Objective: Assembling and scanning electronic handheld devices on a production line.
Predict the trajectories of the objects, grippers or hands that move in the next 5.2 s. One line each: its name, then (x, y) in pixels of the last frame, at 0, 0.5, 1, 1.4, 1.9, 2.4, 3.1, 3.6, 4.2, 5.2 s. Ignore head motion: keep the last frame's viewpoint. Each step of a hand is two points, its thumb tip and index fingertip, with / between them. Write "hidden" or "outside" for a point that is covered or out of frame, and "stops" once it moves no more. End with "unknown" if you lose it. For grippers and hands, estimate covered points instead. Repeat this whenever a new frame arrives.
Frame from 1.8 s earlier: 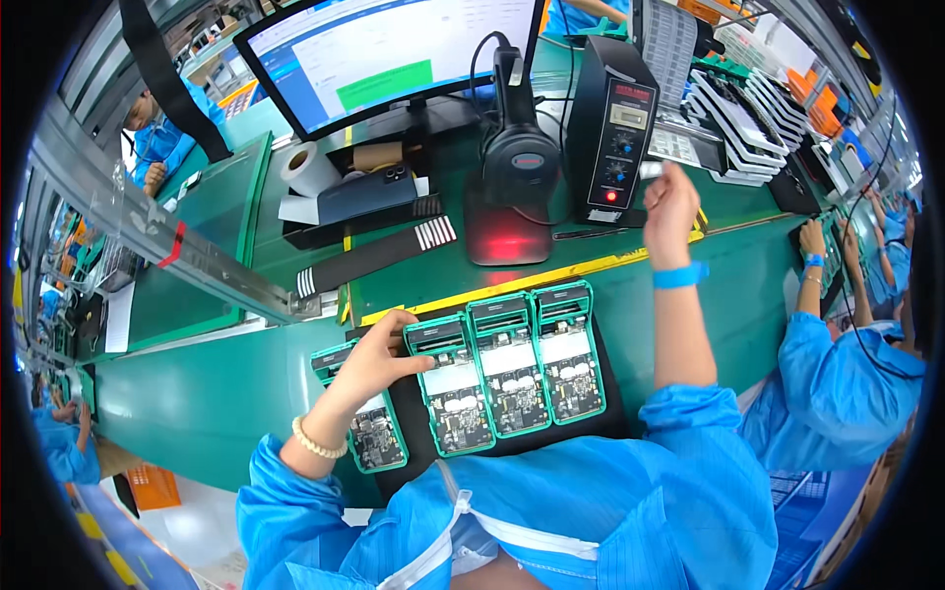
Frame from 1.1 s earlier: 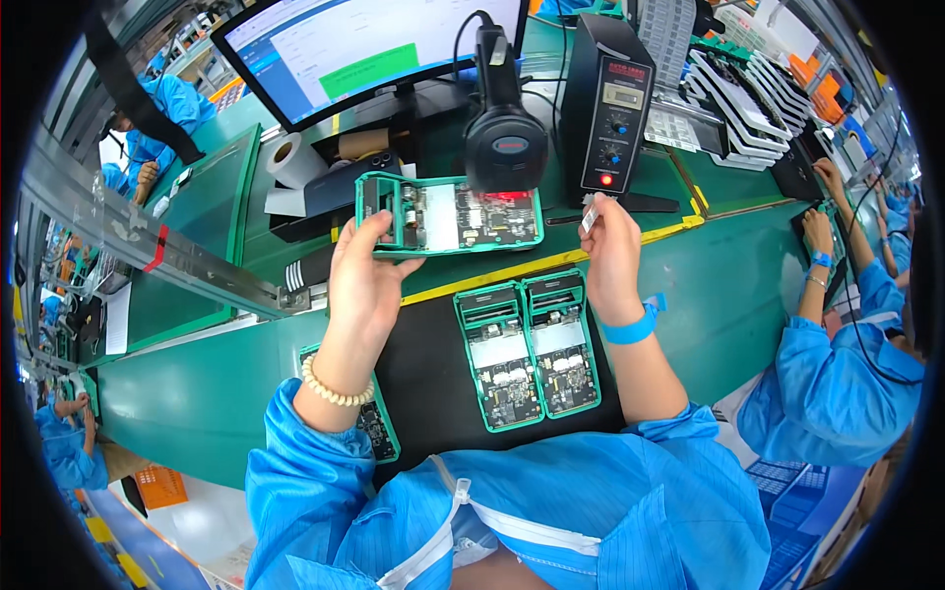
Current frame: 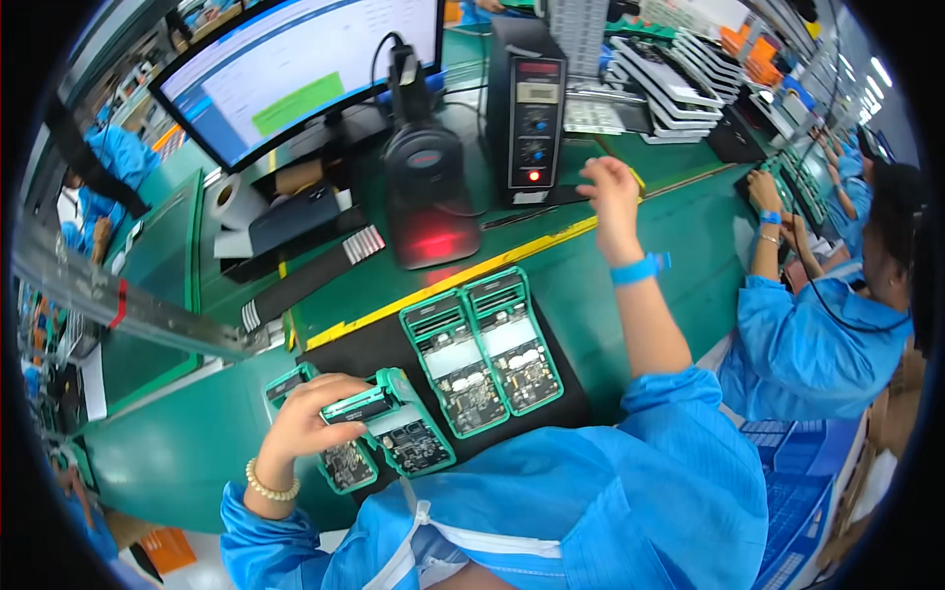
green handheld device housing with circuit board: (399, 425) (379, 416) (379, 416) (379, 416) (379, 416) (379, 416) (379, 416) (382, 391) (420, 287) (380, 407)
green handheld device housing with circuit board: (455, 366) (455, 366) (413, 348) (378, 246) (393, 328) (408, 384) (495, 357) (557, 309) (561, 309) (577, 336)
small white barcode label: hidden hidden (446, 210) (505, 231) (467, 317) (467, 361) hidden hidden hidden hidden
left hand: (360, 427)/(363, 388) (409, 344)/(382, 283) (391, 332)/(383, 333) (326, 261)/(324, 274) (415, 409)/(380, 429) (437, 423)/(400, 445) (421, 423)/(357, 379) (429, 430)/(402, 375) (436, 306)/(414, 238) (365, 437)/(299, 406)
right hand: (590, 159)/(591, 159) (627, 127)/(618, 140) (470, 218)/(460, 213) (512, 204)/(506, 224) (454, 347)/(455, 309) (460, 410)/(446, 346) (568, 304)/(527, 247) (591, 243)/(556, 229) (600, 240)/(559, 228) (584, 273)/(543, 257)

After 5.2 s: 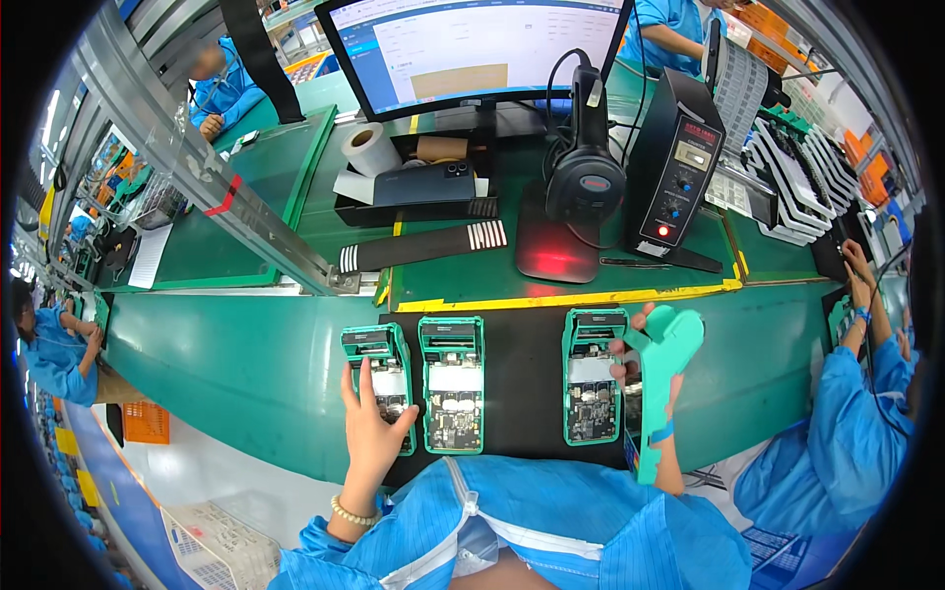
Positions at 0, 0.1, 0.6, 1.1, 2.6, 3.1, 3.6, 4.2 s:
green handheld device housing with circuit board: (380, 383) (380, 384) (529, 309) (517, 303) (379, 392) (391, 377) stops
green handheld device housing with circuit board: (659, 386) (651, 398) (677, 428) (671, 415) (523, 291) (506, 380) (537, 381) (537, 381)
green handheld device housing with circuit board: (594, 376) (594, 376) (594, 376) (594, 376) (594, 376) (594, 376) (594, 376) (577, 415)
left hand: (414, 411)/(364, 358) (407, 408)/(360, 354) (505, 313)/(490, 273) (478, 324)/(453, 265) (431, 337)/(428, 311) (429, 336)/(430, 312) (587, 339)/(586, 283) (559, 428)/(536, 414)
right hand: (679, 333)/(648, 305) (673, 340)/(638, 317) (672, 387)/(605, 379) (689, 363)/(642, 336) (556, 290)/(555, 283) (547, 390)/(562, 341) (711, 243)/(705, 241) (733, 205)/(721, 215)

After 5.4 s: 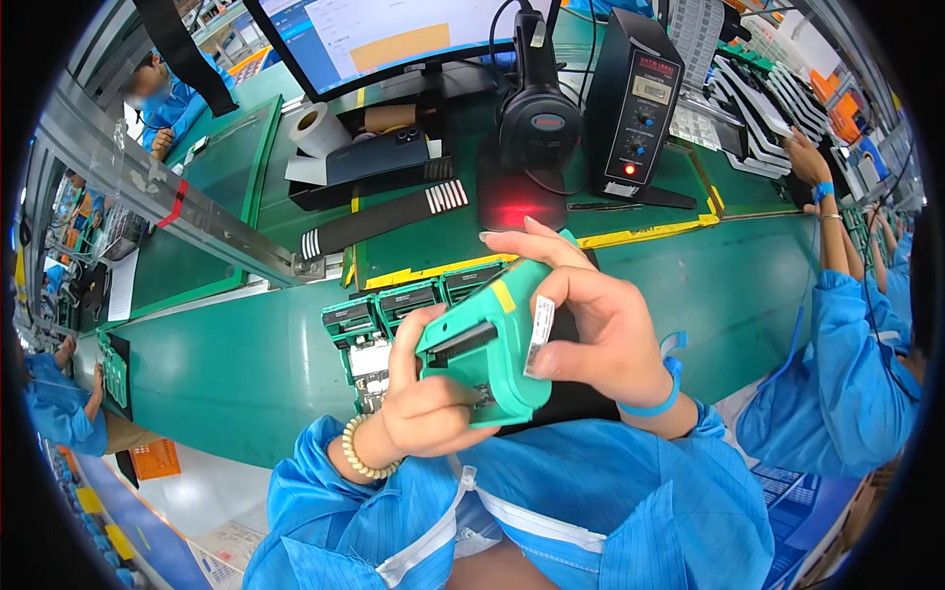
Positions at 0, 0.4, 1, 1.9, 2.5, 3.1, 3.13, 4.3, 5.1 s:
green handheld device housing with circuit board: (362, 354) (362, 354) (362, 354) (754, 277) stops
green handheld device housing with circuit board: (413, 313) (413, 313) (413, 313) (774, 271) stops
green handheld device housing with circuit board: (472, 286) (472, 286) (472, 286) (790, 266) stops
green handheld device housing with circuit board: (490, 344) (485, 373) (576, 321) (804, 261) (799, 254) stops
green handheld device housing with circuit board: hidden (125, 369) (125, 369) (125, 369) (120, 357) (152, 400) (158, 406) (424, 337) (423, 356)
green handheld device housing with circuit board: hidden (132, 373) (132, 373) (132, 373) (130, 364) (167, 396) (174, 402) (490, 353) (486, 349)
green handheld device housing with circuit board: hidden (141, 377) (141, 377) (141, 377) (139, 370) (182, 393) (191, 398) (553, 348) (548, 339)
green handheld device housing with circuit board: hidden (150, 382) (150, 382) (150, 382) (150, 378) (200, 387) (212, 391) (610, 330) (605, 323)
black tray mat: (495, 354) (495, 354) (503, 375) (779, 290) (777, 285) stops
black tray mat: (115, 372) (115, 372) (115, 372) (115, 372) (117, 367) (146, 431) (157, 440) (517, 367) (516, 365)
left hand: (495, 405)/(458, 414) (461, 424)/(435, 392) (359, 391)/(361, 364) (192, 386)/(170, 383) (162, 394)/(161, 415) (231, 422)/(231, 437) (246, 423)/(247, 438) (481, 423)/(471, 392) (457, 430)/(450, 415)
right hand: (527, 373)/(537, 325) (549, 355)/(527, 323) (556, 343)/(595, 289) (740, 309)/(770, 295) (744, 355)/(776, 333) (441, 347)/(434, 312) (421, 357)/(411, 326) (626, 342)/(637, 301) (585, 404)/(598, 340)

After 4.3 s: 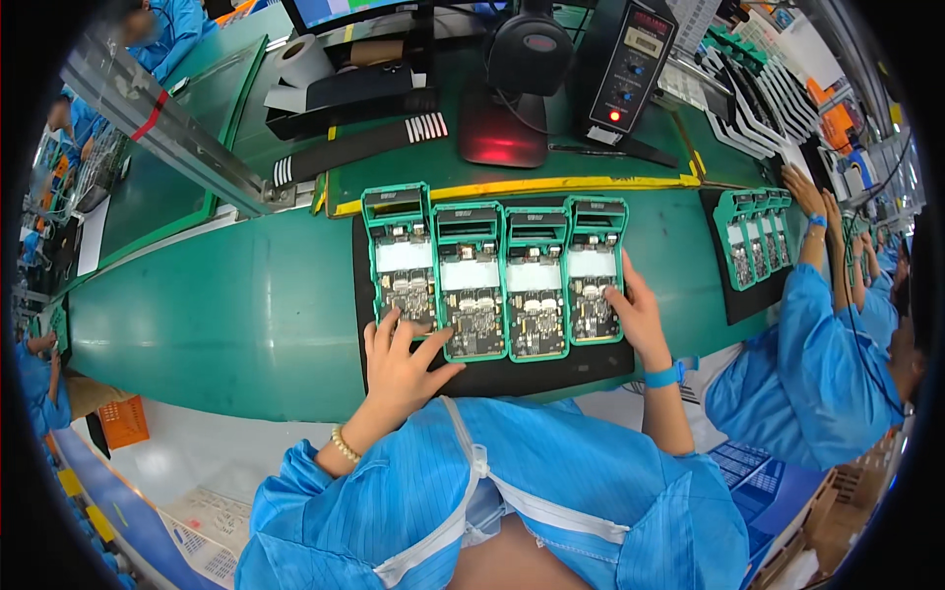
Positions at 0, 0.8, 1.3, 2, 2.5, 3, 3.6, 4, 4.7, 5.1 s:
green handheld device housing with circuit board: (402, 261) (400, 276) (404, 283) (397, 310) (457, 107) (474, 88) (476, 247) (379, 294) (386, 298) (386, 298)
green handheld device housing with circuit board: (471, 283) (467, 278) (470, 281) (469, 279) (469, 279) (469, 279) (469, 279) (469, 279) (467, 283) (467, 163)
green handheld device housing with circuit board: (595, 271) (599, 251) (607, 243) (613, 229) stops
small white barcode label: hidden hidden hidden (698, 113) (555, 122) (567, 156) (523, 282) hidden hidden hidden
small white barcode label: hidden hidden hidden hidden hidden hidden hidden hidden (640, 122) (540, 114)
left hand: (455, 367)/(446, 330) (430, 371)/(424, 354) (365, 319)/(370, 294) (344, 336)/(307, 321) (365, 151)/(369, 148) (385, 174)/(376, 185) (450, 347)/(418, 348) (324, 261)/(312, 230) (451, 236)/(432, 218) (390, 156)/(390, 146)
right hand: (607, 291)/(619, 250) (563, 352)/(581, 282) (595, 280)/(610, 245) (705, 112)/(695, 122) (573, 124)/(563, 122) (544, 166)/(553, 157) (509, 299)/(531, 210) (690, 116)/(684, 120) (657, 109)/(646, 125) (558, 125)/(547, 124)

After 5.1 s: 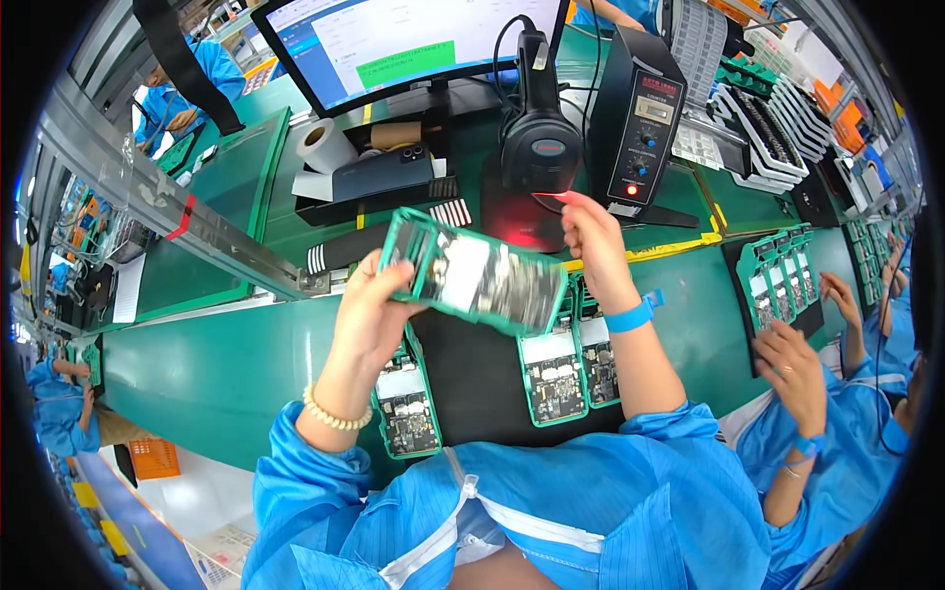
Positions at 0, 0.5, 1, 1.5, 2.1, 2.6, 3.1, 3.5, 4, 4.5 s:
green handheld device housing with circuit board: (403, 398) (403, 398) (403, 398) (403, 398) (403, 398) (399, 392) (485, 264) (441, 311) (395, 378) (396, 379)
green handheld device housing with circuit board: (475, 274) (463, 251) (473, 267) (465, 244) (445, 404) (560, 352) (631, 349) (633, 336) (563, 367) (564, 362)
small white barcode label: (551, 198) (581, 235) (581, 338) (581, 311) (492, 399) hidden hidden hidden hidden hidden
left hand: (407, 263)/(407, 251) (416, 276)/(400, 285) (422, 269)/(400, 285) (413, 263)/(403, 270) (456, 447)/(406, 457) (364, 351)/(361, 330) (461, 203)/(480, 198) (407, 238)/(427, 228) (360, 332)/(364, 313) (365, 335)/(364, 313)
right hand: (569, 208)/(559, 206) (569, 243)/(568, 236) (562, 339)/(561, 325) (565, 326)/(571, 316) (494, 411)/(470, 341) (588, 328)/(594, 294) (662, 321)/(662, 293) (658, 323)/(644, 293) (597, 357)/(587, 301) (596, 356)/(583, 343)

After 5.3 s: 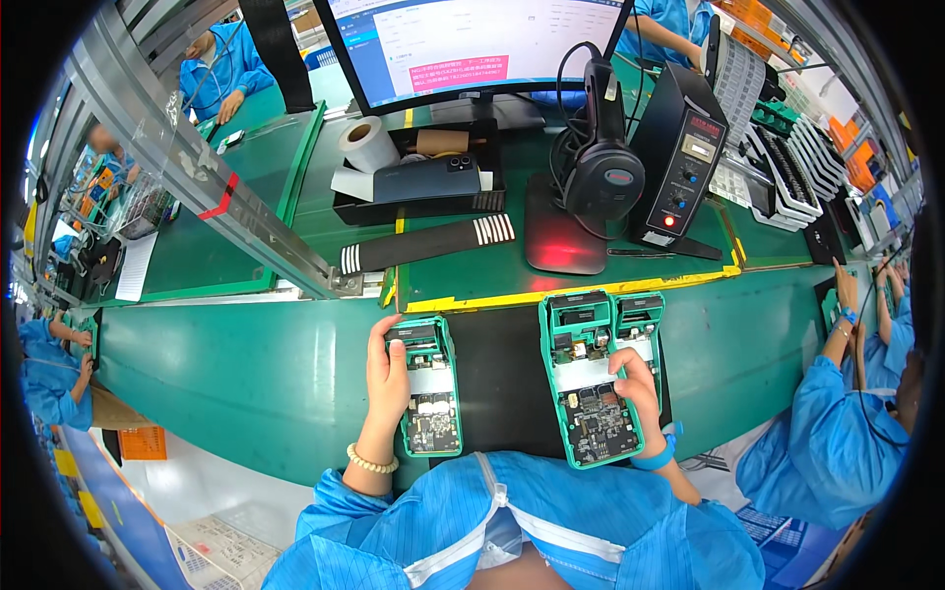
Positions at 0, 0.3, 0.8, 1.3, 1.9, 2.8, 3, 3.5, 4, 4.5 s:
green handheld device housing with circuit board: (428, 386) (439, 356) (530, 271) (466, 338) (424, 379) (425, 381) (430, 382) (448, 384) stops
green handheld device housing with circuit board: (591, 379) (597, 378) (642, 372) (629, 375) (525, 365) (507, 372) (487, 370) stops
green handheld device housing with circuit board: (586, 369) (586, 369) (586, 369) (586, 369) (586, 369) (586, 369) (586, 369) (586, 369) (584, 394) (539, 244)
small white barcode label: hidden hidden hidden hidden hidden hidden hidden hidden (729, 205) (643, 243)
left hand: (395, 338)/(395, 317) (398, 290)/(412, 274) (514, 216)/(533, 212) (441, 266)/(458, 254) (390, 326)/(391, 306) (390, 329)/(392, 306) (394, 330)/(397, 310) (543, 342)/(547, 290) (572, 387)/(551, 377) (477, 235)/(470, 239)
right hand: (617, 384)/(612, 372) (622, 381)/(617, 370) (666, 380)/(660, 369) (653, 381)/(645, 369) (536, 376)/(536, 356) (536, 386)/(545, 338) (521, 390)/(526, 343) (739, 217)/(740, 219) (744, 208)/(732, 213) (648, 228)/(642, 241)

